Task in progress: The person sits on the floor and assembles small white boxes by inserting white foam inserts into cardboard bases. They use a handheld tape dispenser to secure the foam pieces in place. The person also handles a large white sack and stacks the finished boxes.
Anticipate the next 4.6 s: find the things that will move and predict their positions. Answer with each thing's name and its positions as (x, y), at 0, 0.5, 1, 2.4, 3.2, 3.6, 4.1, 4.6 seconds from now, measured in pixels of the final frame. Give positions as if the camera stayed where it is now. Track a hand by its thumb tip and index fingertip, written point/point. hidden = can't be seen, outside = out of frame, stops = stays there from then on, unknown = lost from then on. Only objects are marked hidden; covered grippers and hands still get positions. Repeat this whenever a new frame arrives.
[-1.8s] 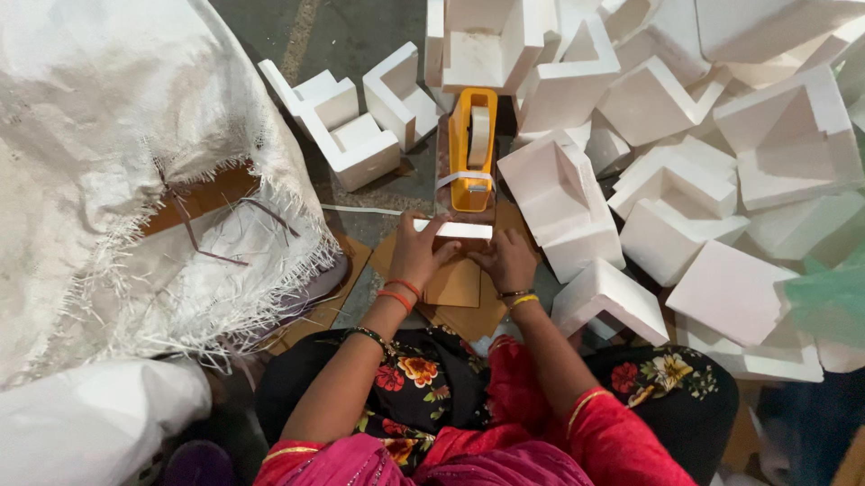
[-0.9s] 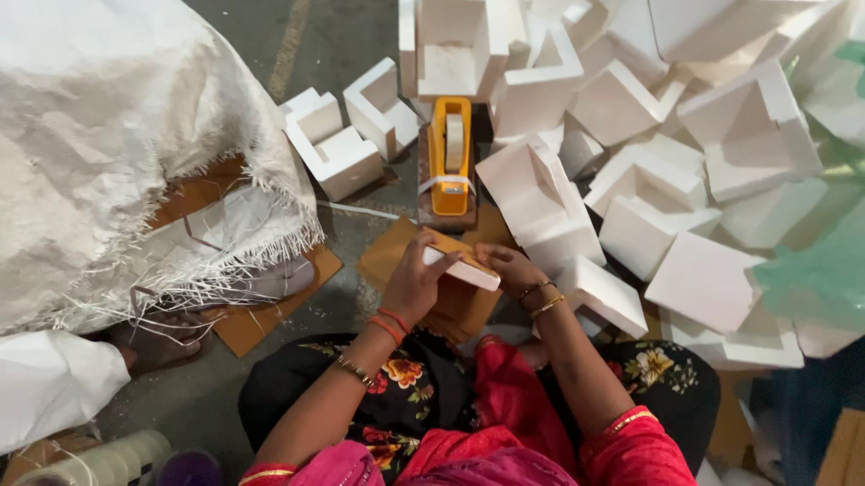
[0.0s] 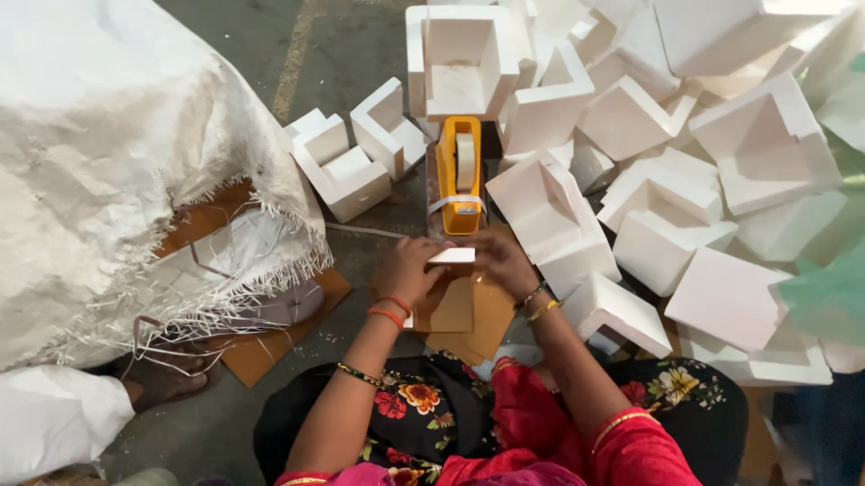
foam corner with cardboard backing: (442, 281) (450, 279) (448, 279) (454, 285) (454, 287) (472, 290) (500, 297) (483, 281)
left hand: (445, 269)/(452, 245) (452, 265)/(456, 243) (444, 264)/(456, 242) (454, 271)/(459, 248) (451, 274)/(462, 249) (458, 283)/(487, 269) (467, 279)/(447, 246) (456, 262)/(448, 240)
right hand: (472, 260)/(470, 240) (474, 263)/(483, 274) (463, 218)/(456, 226) (472, 188)/(478, 201) (475, 240)/(466, 248) (485, 258)/(478, 266) (553, 259)/(530, 250) (471, 184)/(480, 189)

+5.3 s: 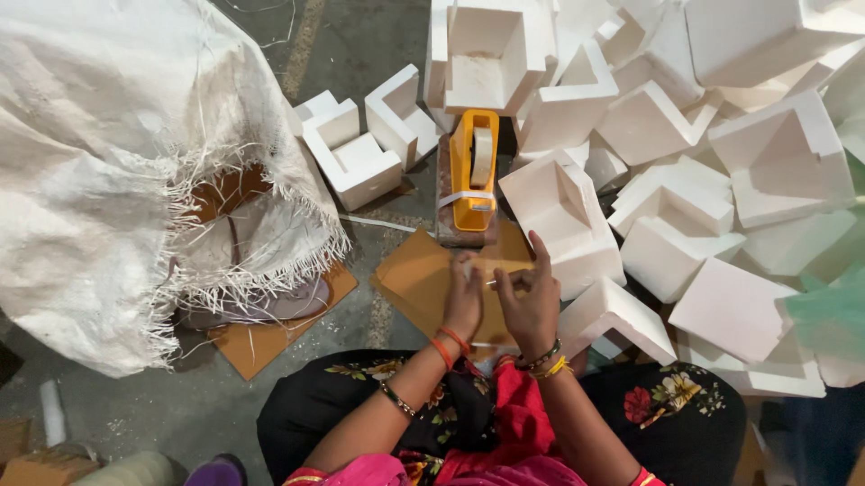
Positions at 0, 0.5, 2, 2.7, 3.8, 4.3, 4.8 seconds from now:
white foam corner piece: (551, 201) (551, 201) (547, 210) (485, 318) (475, 321) stops
white foam corner piece: (615, 317) (615, 317) (615, 317) (615, 317) (615, 317) (615, 317) (627, 343)
left hand: (476, 265)/(476, 256) (494, 282)/(470, 249) (427, 297)/(396, 260) (418, 289)/(400, 264) (457, 311)/(458, 275) stops
right hand: (499, 273)/(535, 231) (485, 219)/(493, 234) (575, 217)/(570, 182) (521, 322)/(527, 310) (704, 422)/(720, 419) (698, 416)/(711, 412) (614, 350)/(606, 311)

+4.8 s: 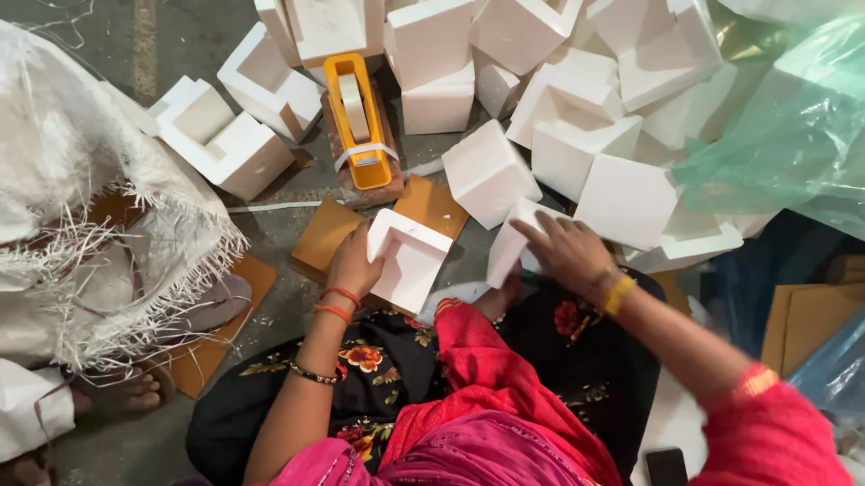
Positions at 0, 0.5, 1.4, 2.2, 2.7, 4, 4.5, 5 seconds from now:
white foam corner piece: (407, 259) (408, 257) (409, 255) (429, 268) (430, 272) hidden (402, 234) (420, 229)
L-shaped brown cardboard sheet: hidden (590, 253) (590, 253) (590, 253) (605, 265) (382, 213) (379, 295) (412, 263)
left hand: (383, 256)/(372, 219) (381, 257)/(368, 219) (382, 255)/(374, 216) (403, 261)/(396, 226) (402, 264)/(396, 227) (385, 255)/(386, 242) (390, 243)/(373, 222) (394, 231)/(385, 215)
right hand: (526, 246)/(506, 211) (519, 59)/(533, 22) (448, 205)/(470, 213) (477, 213)/(495, 215) (561, 263)/(571, 267) (431, 282)/(392, 258) (440, 334)/(401, 332) (438, 289)/(416, 256)

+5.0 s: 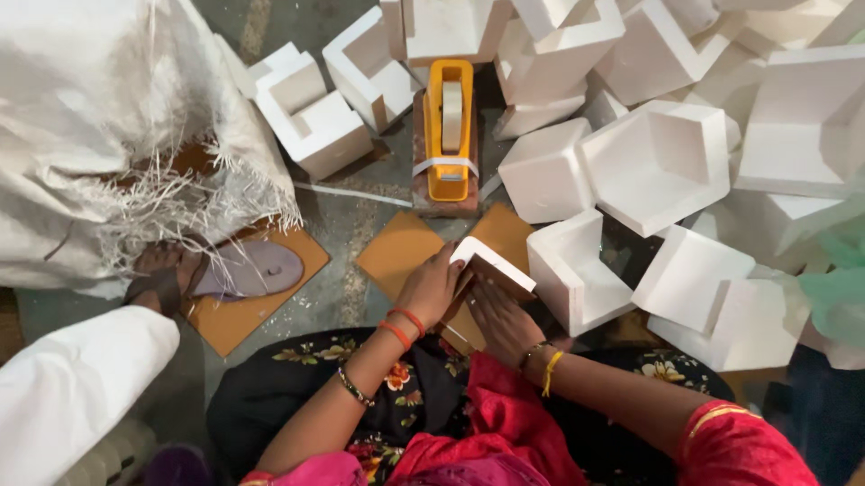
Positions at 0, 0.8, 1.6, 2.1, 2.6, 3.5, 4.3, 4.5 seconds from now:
white foam corner piece: (487, 267) (480, 280) (443, 240) (440, 242) (443, 233) (463, 284) (446, 244) (448, 245)
L-shaped brown cardboard sheet: (476, 308) (475, 315) (448, 277) (441, 283) (441, 278) (468, 269) (439, 286) (439, 288)
white foam corner piece: (577, 271) (589, 266) (618, 286) stops
left hand: (460, 262)/(455, 243) (450, 287)/(451, 245) (446, 249)/(439, 210) (425, 244)/(435, 219) (418, 240)/(441, 211) (440, 285)/(472, 278) (439, 251)/(451, 222) (440, 252)/(452, 225)
right hand: (485, 331)/(472, 291) (531, 313)/(531, 307) (479, 216)/(470, 224) (476, 191)/(485, 210) (454, 249)/(475, 224) (492, 253)/(488, 237) (491, 180)/(483, 179) (464, 160)/(472, 171)

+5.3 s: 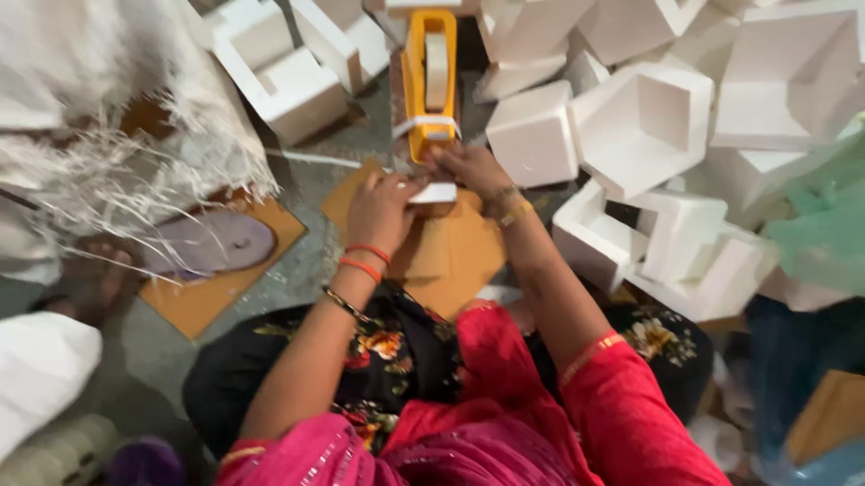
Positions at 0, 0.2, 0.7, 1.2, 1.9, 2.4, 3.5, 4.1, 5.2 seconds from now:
white foam corner piece: (428, 200) (435, 205) (430, 199) (422, 192) (431, 202) (434, 200) (436, 234) (450, 220) (476, 259)
L-shaped brown cardboard sheet: (422, 243) (428, 245) (439, 224) (418, 236) (424, 247) (427, 244) (446, 235) (454, 222) (482, 307)
left hand: (413, 211)/(426, 183) (421, 212)/(440, 190) (410, 211)/(416, 180) (427, 198)/(426, 174) (424, 213)/(432, 183) (419, 207)/(429, 181) (413, 202)/(408, 182) (430, 193)/(419, 180) (480, 330)/(497, 290)
right hand: (438, 153)/(431, 160) (445, 176)/(450, 173) (469, 201)/(459, 195) (448, 172)/(440, 162) (447, 212)/(460, 227) (435, 168)/(434, 173) (467, 117)/(464, 120) (438, 210)/(464, 176) (501, 255)/(503, 212)

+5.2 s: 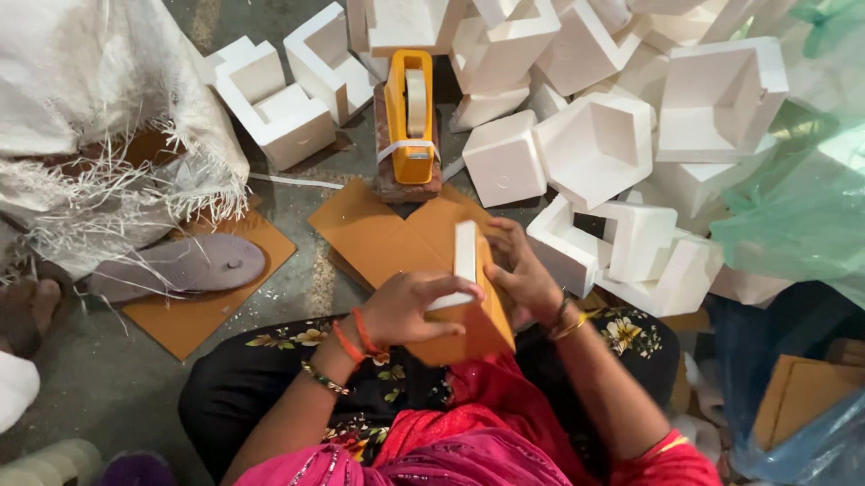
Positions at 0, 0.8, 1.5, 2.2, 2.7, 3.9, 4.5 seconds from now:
white foam corner piece: (595, 147) (595, 147) (592, 134) (595, 147) (556, 150) (473, 231) (431, 252)
purple flip-flop: (180, 266) (180, 266) (207, 262) (175, 310) (159, 425) hidden (134, 452)
stack of brown cardboard sheets: hidden hidden hidden (35, 163) (35, 163) (210, 191) (84, 180)
left hand: (465, 337)/(480, 299) (403, 264)/(400, 241) (227, 254)/(223, 214) (133, 318)/(76, 309) (115, 440)/(149, 439) (159, 191)/(175, 161) (67, 305)/outside
right hand: (483, 270)/(484, 231) (621, 162)/(658, 125) (633, 157)/(643, 160) (650, 166)/(650, 163) (616, 154)/(621, 139) (525, 201)/(520, 174) (455, 232)/(452, 187)

